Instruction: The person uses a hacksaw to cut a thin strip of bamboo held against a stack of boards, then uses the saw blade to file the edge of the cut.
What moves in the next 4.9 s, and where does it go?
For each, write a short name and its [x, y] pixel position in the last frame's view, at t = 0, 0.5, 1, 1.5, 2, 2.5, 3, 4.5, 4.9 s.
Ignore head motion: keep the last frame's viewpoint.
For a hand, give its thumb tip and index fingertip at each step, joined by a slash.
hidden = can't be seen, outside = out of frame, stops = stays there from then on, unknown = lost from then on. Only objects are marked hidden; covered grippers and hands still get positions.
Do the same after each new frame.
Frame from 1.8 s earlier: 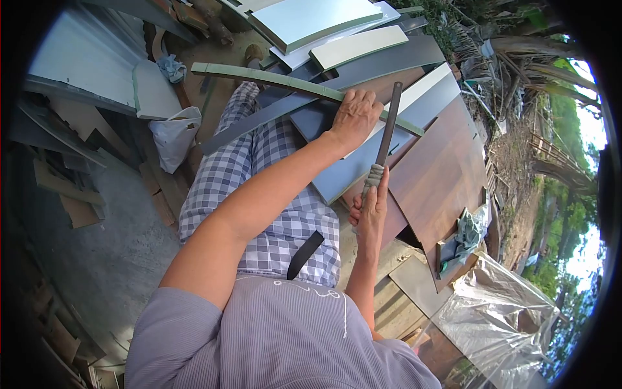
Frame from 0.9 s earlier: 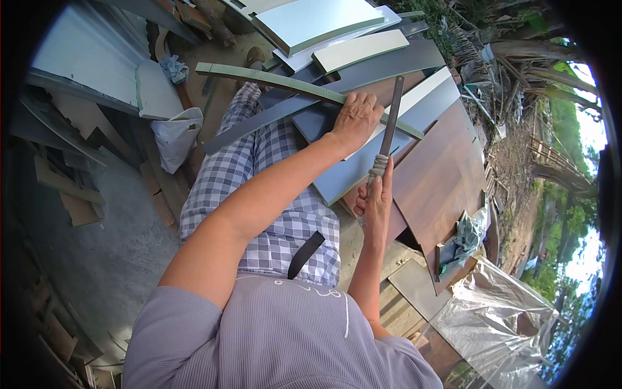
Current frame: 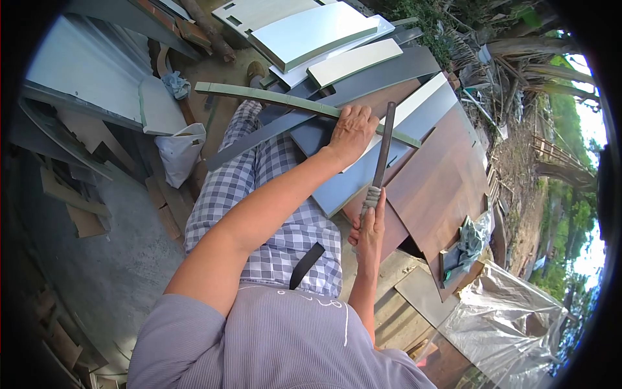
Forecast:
hacksaw blade with wrapped handle: [381, 167] [382, 161] [383, 150] [384, 141] [383, 143] [382, 162] [374, 170] [372, 159] [373, 162]
right hand: [372, 205]/[385, 188] [374, 200]/[386, 183] [376, 190]/[386, 172] [376, 177]/[387, 162] [374, 179]/[386, 164] [367, 201]/[383, 184] [357, 210]/[375, 192] [358, 202]/[374, 182] [358, 204]/[374, 183]

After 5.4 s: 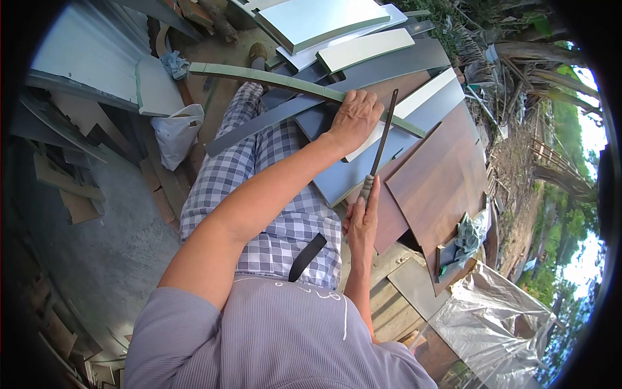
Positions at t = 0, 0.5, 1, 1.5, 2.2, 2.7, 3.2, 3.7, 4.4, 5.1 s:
hacksaw blade with wrapped handle: [379, 156] [380, 149] [383, 140] [383, 137] [380, 149] [380, 145] [383, 136] [385, 131] [384, 137] [378, 157]
right hand: [360, 197]/[377, 177] [361, 190]/[379, 170] [366, 180]/[383, 162] [365, 178]/[382, 159] [360, 189]/[378, 170] [362, 186]/[379, 167] [366, 177]/[384, 159] [367, 172]/[385, 153] [365, 178]/[383, 158] [360, 198]/[378, 177]

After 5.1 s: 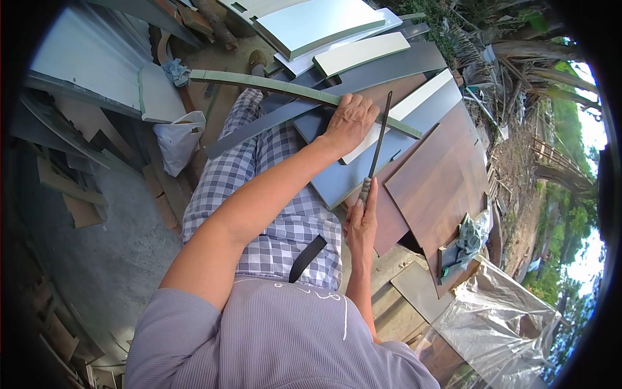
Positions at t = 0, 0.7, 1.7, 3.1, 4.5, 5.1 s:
hacksaw blade with wrapped handle: [375, 159] [373, 162] [381, 135] [375, 153] [373, 157] [371, 160]
right hand: [359, 200]/[376, 179] [353, 201]/[371, 182] [363, 175]/[381, 155] [358, 191]/[375, 171] [356, 196]/[372, 174] [352, 200]/[367, 179]

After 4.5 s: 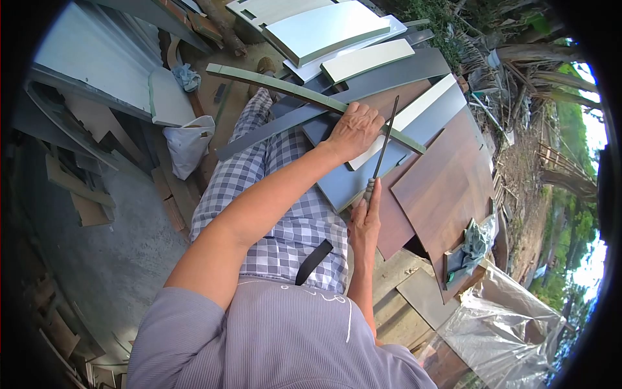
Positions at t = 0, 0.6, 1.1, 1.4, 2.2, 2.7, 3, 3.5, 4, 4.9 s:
hacksaw blade with wrapped handle: [379, 161] [377, 164] [380, 159] [378, 164] [371, 172] [377, 159] [382, 149] [379, 156] [378, 157] [386, 136]
right hand: [363, 200]/[379, 179] [358, 204]/[374, 184] [369, 197]/[379, 182] [369, 200]/[357, 187] [359, 202]/[348, 194] [369, 190]/[355, 181] [372, 180]/[358, 172] [369, 188]/[356, 180] [369, 188]/[356, 181] [379, 164]/[365, 158]

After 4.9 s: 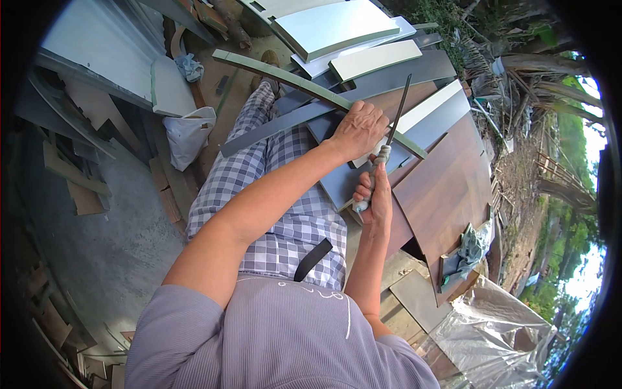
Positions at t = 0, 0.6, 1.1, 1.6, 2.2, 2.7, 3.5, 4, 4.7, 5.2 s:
hacksaw blade with wrapped handle: [391, 137] [387, 141] [390, 147] [383, 159] [383, 158] [381, 161] [389, 149] [384, 157] [391, 142] [387, 149]
right hand: [383, 164]/[369, 158] [377, 167]/[363, 162] [382, 173]/[368, 167] [374, 188]/[359, 181] [374, 186]/[359, 180] [372, 190]/[358, 183] [379, 178]/[364, 171] [373, 186]/[358, 180] [381, 170]/[366, 165] [375, 178]/[360, 172]

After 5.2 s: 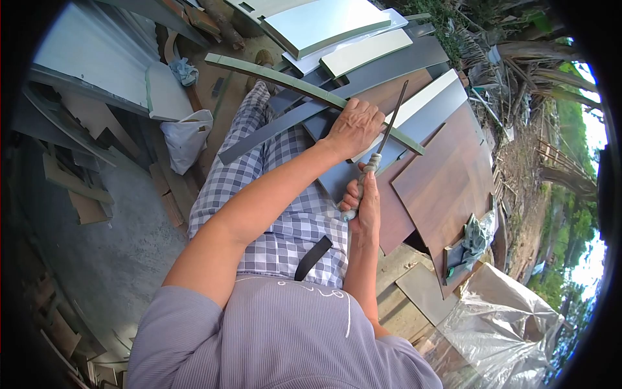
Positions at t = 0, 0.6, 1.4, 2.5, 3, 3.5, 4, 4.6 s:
hacksaw blade with wrapped handle: [383, 142] [384, 140] [419, 150] [401, 161] [401, 162] [400, 161] [397, 168] [397, 158]
long thin green-edged strip: [321, 94] [319, 94] [344, 96] stops
left hand: [381, 126]/[375, 122] [368, 117]/[371, 107] [388, 124]/[389, 117] [385, 123]/[389, 114] stops
right hand: [372, 172]/[357, 167] [376, 168]/[362, 162] [401, 184]/[416, 171] [383, 199]/[399, 180] [384, 199]/[400, 181] [384, 198]/[400, 179] [380, 205]/[397, 185] [380, 194]/[397, 173]

